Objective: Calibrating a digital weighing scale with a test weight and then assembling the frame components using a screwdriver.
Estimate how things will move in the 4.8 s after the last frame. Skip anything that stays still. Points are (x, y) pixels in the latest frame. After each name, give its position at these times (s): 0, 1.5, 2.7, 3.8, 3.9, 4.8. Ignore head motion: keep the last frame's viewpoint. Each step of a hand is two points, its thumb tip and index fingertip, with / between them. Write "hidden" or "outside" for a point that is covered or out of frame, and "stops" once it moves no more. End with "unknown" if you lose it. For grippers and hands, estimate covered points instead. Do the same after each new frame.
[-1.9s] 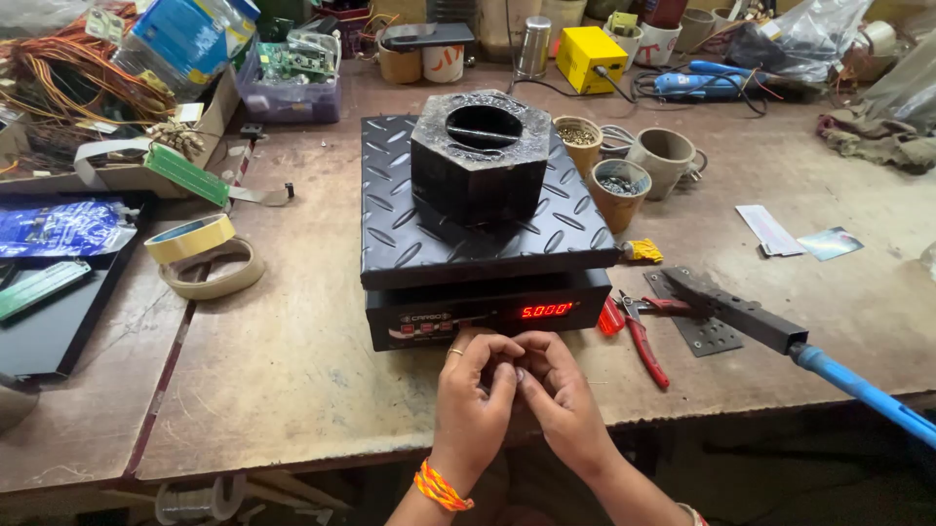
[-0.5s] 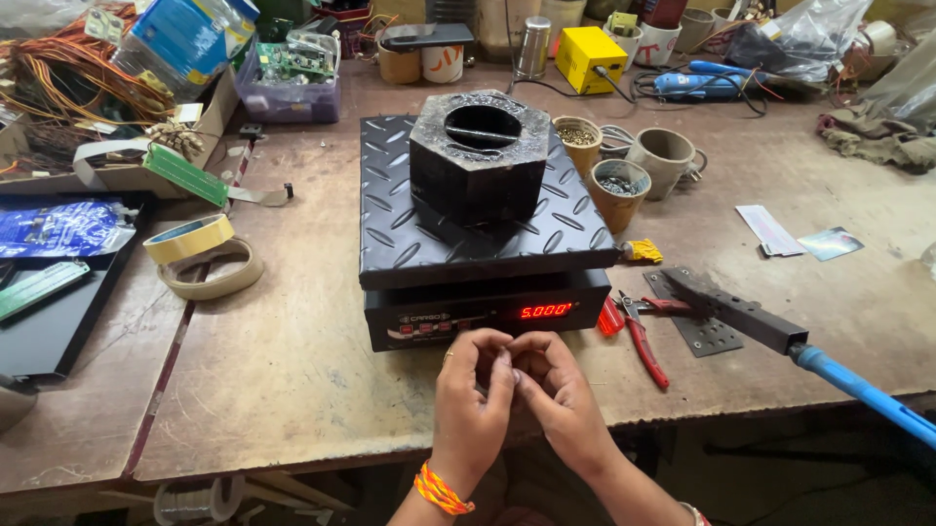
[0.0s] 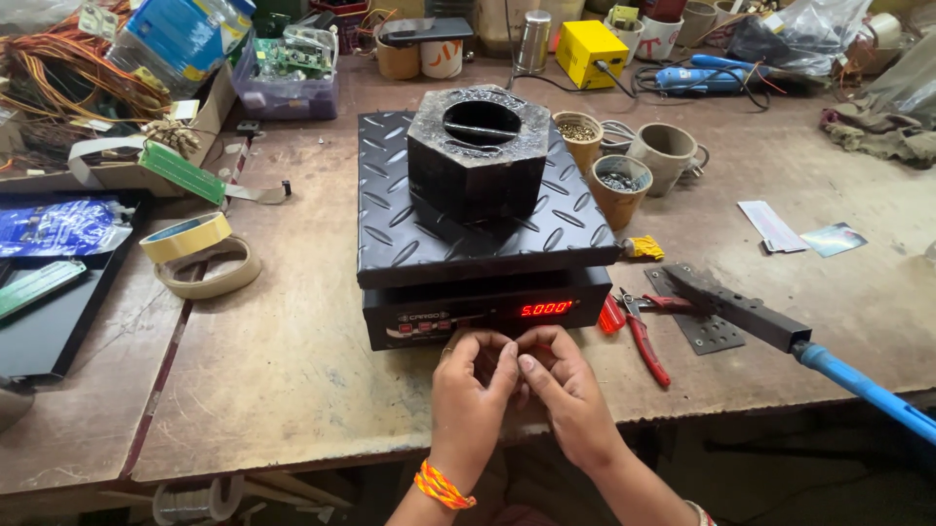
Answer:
left hand: (513, 347)/(508, 350) (519, 350)/(516, 342) (511, 345)/(514, 341) (520, 360)/(513, 374) (525, 369)/(512, 384) (516, 368)/(504, 388)
right hand: (525, 360)/(517, 347) (541, 343)/(531, 343) (547, 343)/(534, 340) (525, 360)/(507, 328) (518, 367)/(507, 323) (497, 375)/(485, 327)

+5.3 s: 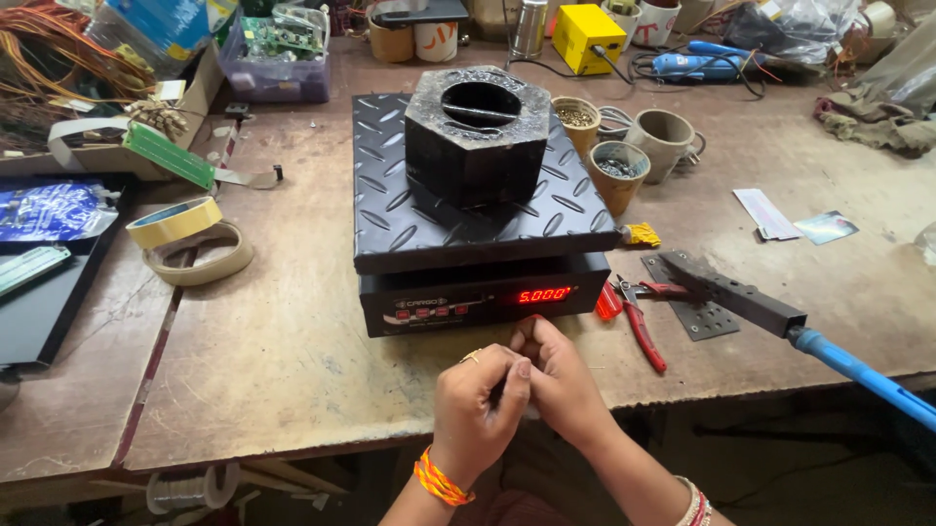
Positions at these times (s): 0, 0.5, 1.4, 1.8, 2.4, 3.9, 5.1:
left hand: (524, 362)/(523, 375) (525, 365)/(523, 375) (525, 365)/(518, 382) (524, 362)/(516, 380) (525, 357)/(511, 375) (501, 335)/(485, 303) (507, 338)/(483, 294)
right hand: (511, 362)/(515, 351) (495, 377)/(488, 305) (489, 388)/(480, 350) (493, 385)/(487, 348) (495, 383)/(491, 363) (514, 353)/(506, 327) (512, 348)/(508, 299)

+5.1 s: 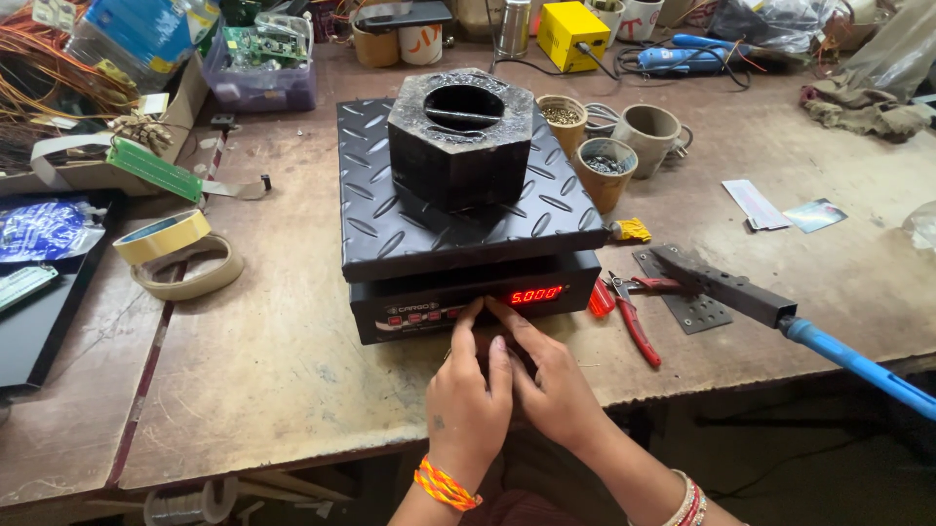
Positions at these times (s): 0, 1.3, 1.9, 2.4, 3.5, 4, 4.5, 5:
left hand: (500, 343)/(474, 300) (494, 336)/(475, 303) (497, 343)/(472, 307) (497, 344)/(473, 310) (500, 349)/(498, 338) (520, 336)/(527, 342) (537, 59)/(497, 28) (524, 93)/(483, 52)
right hand: (505, 352)/(500, 304) (506, 354)/(497, 300) (499, 357)/(495, 305) (500, 358)/(494, 306) (501, 372)/(502, 356) (495, 387)/(491, 367) (501, 375)/(489, 364) (503, 372)/(488, 362)

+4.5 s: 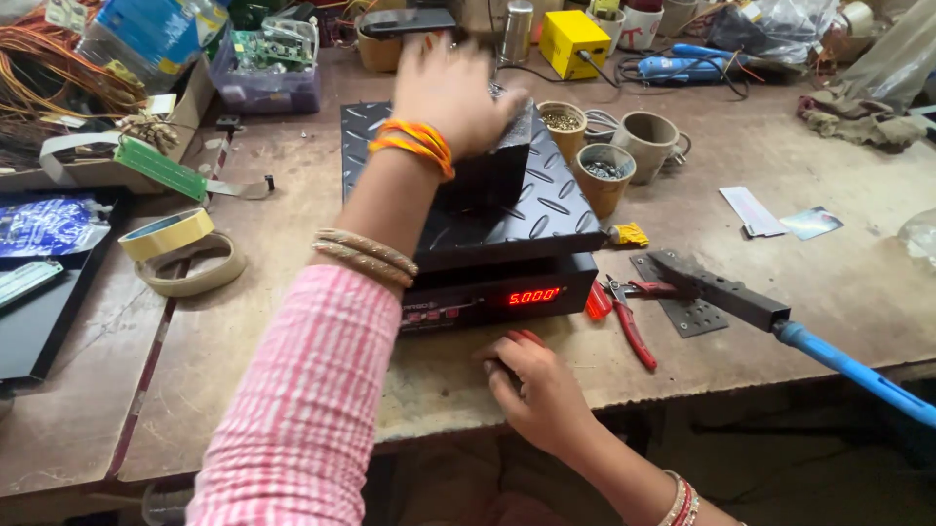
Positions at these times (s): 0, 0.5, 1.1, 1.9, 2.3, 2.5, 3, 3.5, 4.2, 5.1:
left hand: (532, 67)/(495, 37) (520, 99)/(481, 59) (490, 68)/(476, 95) (519, 337)/(531, 327) (515, 339)/(523, 330) (517, 336)/(513, 326) (516, 335)/(513, 329) (516, 340)/(516, 330) (512, 352)/(509, 330) (508, 355)/(498, 326)
right hand: (494, 371)/(482, 360) (495, 369)/(482, 359) (496, 374)/(487, 361) (496, 390)/(495, 367) (492, 382)/(495, 367) (493, 382)/(494, 361) (492, 381)/(494, 365) (493, 387)/(493, 362) (493, 390)/(488, 373) (499, 374)/(484, 359)

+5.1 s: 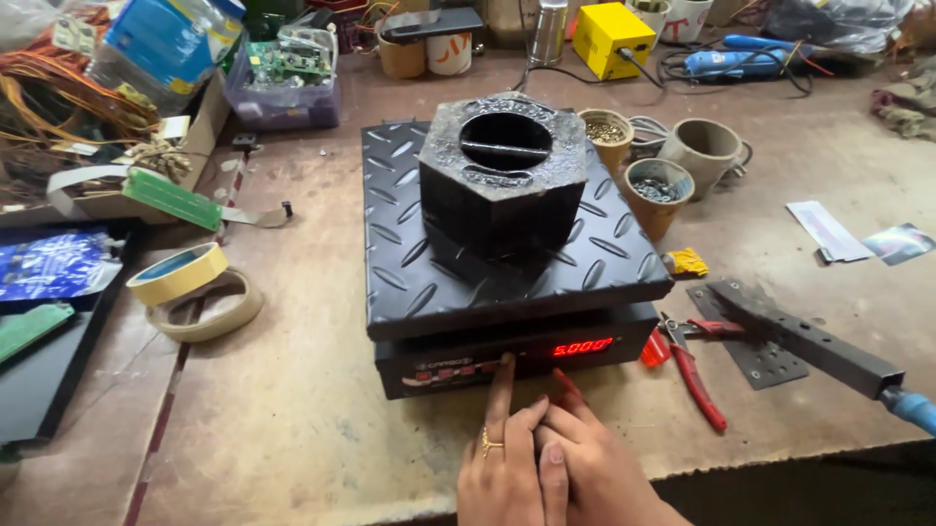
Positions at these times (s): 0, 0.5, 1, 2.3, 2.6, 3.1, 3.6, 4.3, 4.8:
left hand: (550, 445)/(536, 400) (555, 448)/(529, 418) (483, 458)/(440, 450) (530, 443)/(502, 430) (534, 460)/(516, 434) (500, 450)/(464, 413) (504, 427)/(466, 398) (505, 439)/(503, 409) (489, 453)/(417, 401)
right hand: (539, 456)/(520, 434) (529, 467)/(513, 432) (527, 470)/(519, 452) (534, 481)/(528, 455) (529, 479)/(529, 450) (538, 458)/(532, 444) (561, 412)/(549, 400) (647, 436)/(672, 398) (523, 495)/(511, 464)

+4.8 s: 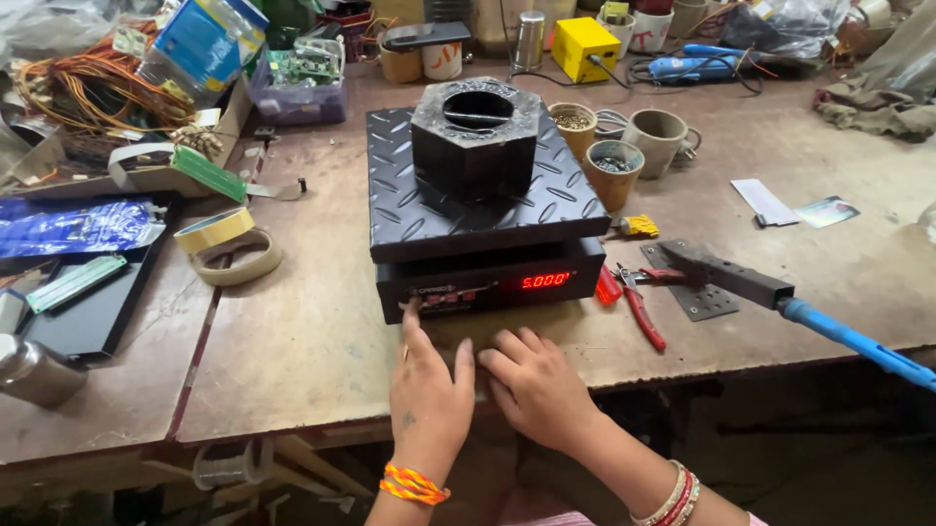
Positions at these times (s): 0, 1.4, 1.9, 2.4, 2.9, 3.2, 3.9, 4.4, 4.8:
left hand: (466, 341)/(408, 299) (453, 324)/(409, 293) (466, 331)/(429, 297) (449, 327)/(404, 294) (451, 326)/(395, 291) (469, 334)/(442, 294) (497, 311)/(502, 301) (505, 316)/(502, 300) (505, 314)/(503, 299)
right hand: (495, 382)/(485, 357) (491, 390)/(480, 370) (494, 392)/(484, 366) (493, 390)/(484, 370) (493, 390)/(482, 367) (495, 394)/(485, 363) (518, 340)/(503, 327) (525, 329)/(512, 310) (526, 331)/(511, 311)

